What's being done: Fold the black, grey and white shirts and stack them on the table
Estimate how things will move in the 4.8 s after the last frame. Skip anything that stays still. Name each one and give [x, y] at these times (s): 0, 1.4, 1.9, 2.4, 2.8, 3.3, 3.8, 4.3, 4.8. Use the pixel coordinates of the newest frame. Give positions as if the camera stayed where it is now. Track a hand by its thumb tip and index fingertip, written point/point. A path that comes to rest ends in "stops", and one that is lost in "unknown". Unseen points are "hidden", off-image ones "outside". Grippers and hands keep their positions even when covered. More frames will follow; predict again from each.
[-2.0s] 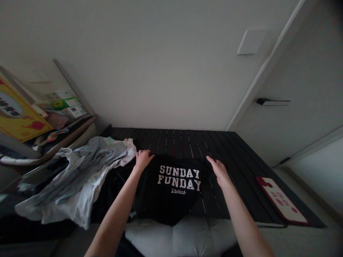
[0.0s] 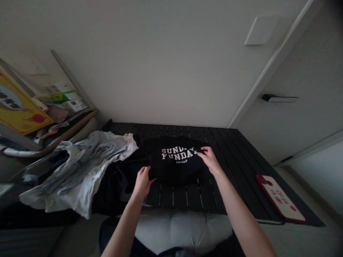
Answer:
black Sunday Funday T-shirt: [176, 160] [180, 165] [181, 165] [185, 165] [187, 164] [188, 165] [182, 166] [184, 164] [183, 166]
left hand: [150, 167]/[152, 170] [154, 150]/[148, 147] [154, 144]/[145, 140] [172, 142]/[164, 132] [173, 155]/[171, 150] [173, 173]/[174, 168] [179, 186]/[177, 177] [176, 188]/[175, 181] [169, 197]/[173, 187]
right hand: [198, 153]/[202, 149] [206, 150]/[208, 149] [207, 145]/[211, 145] [205, 146]/[206, 142] [204, 146]/[205, 142] [202, 144]/[200, 137] [178, 147]/[172, 142] [199, 161]/[199, 160] [197, 179]/[192, 175]

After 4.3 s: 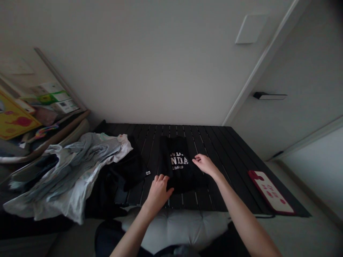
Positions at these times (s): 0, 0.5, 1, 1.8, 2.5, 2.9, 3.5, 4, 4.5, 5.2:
black Sunday Funday T-shirt: [179, 163] [177, 167] [177, 167] [179, 167] [174, 152] [174, 152] [175, 153] [197, 147] [221, 143] [222, 142]
left hand: [171, 188]/[170, 181] [164, 198]/[169, 188] [160, 194]/[166, 189] [163, 174]/[163, 174] [162, 139]/[162, 143] [162, 141]/[158, 142] [163, 158]/[161, 157] [188, 148]/[184, 145] [210, 146]/[205, 142] [199, 150]/[199, 145]
right hand: [193, 160]/[194, 159] [191, 178]/[186, 174] [206, 193]/[190, 179] [196, 170]/[193, 169] [186, 142]/[185, 141] [187, 143]/[191, 144] [188, 150]/[188, 152] [211, 140]/[211, 140] [236, 141]/[237, 140] [226, 141]/[229, 139]

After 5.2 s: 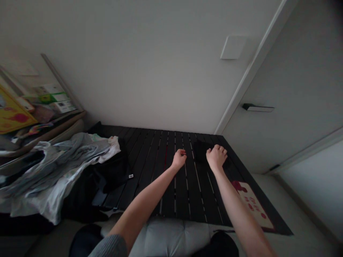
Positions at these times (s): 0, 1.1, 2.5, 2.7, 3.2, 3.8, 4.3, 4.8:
grey T-shirt: [63, 160] [55, 167] [114, 174] [122, 178] [140, 183] [153, 165] stops
left hand: [185, 157]/[186, 152] [100, 159]/[99, 155] [116, 159]/[120, 155] [111, 154]/[103, 151] [121, 156]/[121, 156] [132, 143]/[129, 138] [134, 161]/[136, 155] [132, 197]/[137, 188]
right hand: [212, 150]/[215, 148] [157, 167]/[156, 168] [159, 164]/[159, 168] [168, 163]/[168, 168] [188, 160]/[188, 163] [185, 140]/[185, 139] [179, 159]/[180, 155] [157, 199]/[159, 190]

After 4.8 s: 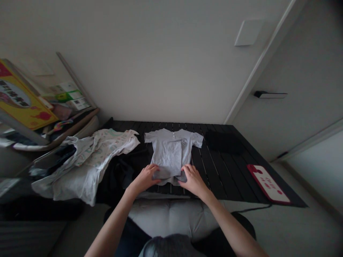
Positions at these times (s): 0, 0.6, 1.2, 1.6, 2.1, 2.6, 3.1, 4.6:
grey T-shirt: [172, 153] [175, 156] [178, 162] [179, 164] [179, 163] [180, 163] [175, 161] [182, 163]
left hand: [159, 179]/[161, 172] [146, 175]/[151, 171] [153, 184]/[160, 180] [157, 182]/[158, 186] [151, 148]/[149, 143] [154, 145]/[151, 144] [151, 137]/[148, 134] [168, 144]/[166, 141]
right hand: [180, 180]/[181, 173] [207, 176]/[200, 172] [208, 183]/[200, 178] [214, 185]/[208, 182] [177, 184]/[174, 181] [151, 201]/[154, 183] [160, 188]/[156, 185] [179, 183]/[173, 180]

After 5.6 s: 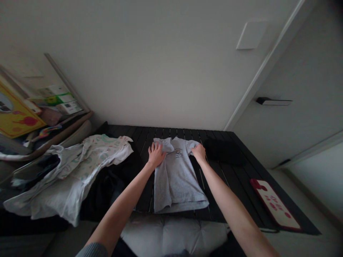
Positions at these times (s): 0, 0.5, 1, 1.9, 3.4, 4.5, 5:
grey T-shirt: [176, 175] [174, 171] [173, 171] [170, 174] [170, 175] [170, 155] [169, 154]
left hand: [166, 153]/[164, 147] [213, 201]/[206, 186] [199, 198]/[202, 195] [181, 208]/[183, 195] [158, 204]/[160, 207] [160, 143]/[156, 141] [157, 153]/[150, 150]
right hand: [193, 149]/[194, 148] [190, 145]/[189, 142] [191, 146]/[190, 143] [171, 153]/[168, 147] [189, 205]/[182, 204] [176, 144]/[177, 141] [180, 150]/[184, 152]

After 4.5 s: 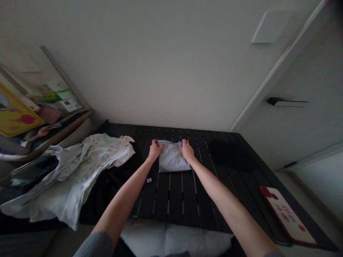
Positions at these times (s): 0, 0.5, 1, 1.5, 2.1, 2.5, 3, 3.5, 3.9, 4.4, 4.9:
grey T-shirt: [173, 156] [172, 155] [176, 155] [213, 148] [234, 150] [239, 152] [236, 153] stops
white shirt with pastel print: [101, 153] [101, 153] [101, 153] [101, 153] [101, 153] [101, 153] [101, 153] [101, 153] [99, 155] [104, 161] [129, 173]
left hand: [163, 144]/[159, 141] [160, 154]/[152, 151] [172, 158]/[163, 147] [207, 155]/[203, 141] [228, 159]/[217, 142] [205, 159]/[198, 146] [161, 156]/[161, 146] [125, 150]/[123, 147] [120, 147]/[121, 148] [132, 149]/[133, 153] [168, 182]/[170, 183]
right hand: [180, 145]/[181, 142] [184, 152]/[188, 154] [189, 154]/[189, 153] [231, 150]/[232, 147] [255, 153]/[251, 152] [232, 154]/[232, 150] [200, 161]/[200, 157] [178, 166]/[178, 164] [171, 168]/[170, 166] [152, 165]/[148, 172] [173, 164]/[173, 162]

